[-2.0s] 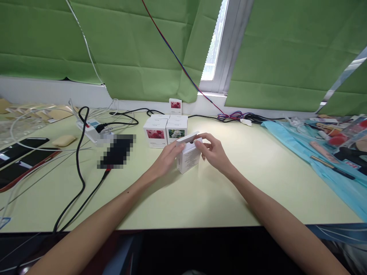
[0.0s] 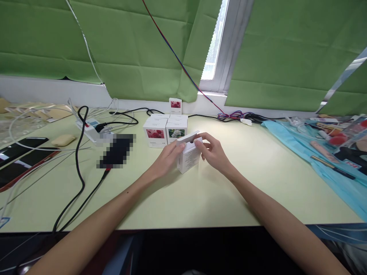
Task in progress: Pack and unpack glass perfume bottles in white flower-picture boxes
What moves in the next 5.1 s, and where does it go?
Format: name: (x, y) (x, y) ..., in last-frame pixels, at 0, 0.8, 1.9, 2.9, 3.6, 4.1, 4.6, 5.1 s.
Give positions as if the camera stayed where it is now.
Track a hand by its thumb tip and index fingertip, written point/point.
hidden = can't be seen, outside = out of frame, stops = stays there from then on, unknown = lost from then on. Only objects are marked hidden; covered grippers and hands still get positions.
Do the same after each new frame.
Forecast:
left hand: (186, 142)/(193, 141) (185, 141)/(192, 144) (185, 141)/(191, 147) (185, 141)/(188, 151) (185, 142)/(190, 148) (185, 143)/(192, 143) stops

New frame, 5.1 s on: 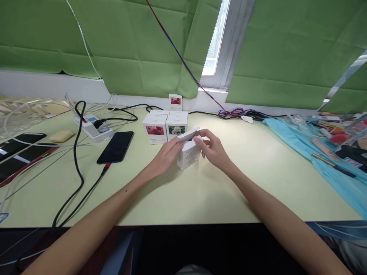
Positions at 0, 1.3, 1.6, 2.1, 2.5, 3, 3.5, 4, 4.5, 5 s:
right hand: (195, 138)/(194, 139) (195, 138)/(195, 138) (195, 138)/(196, 137) (195, 138)/(197, 136) (194, 138)/(198, 132) (196, 139)/(194, 137) stops

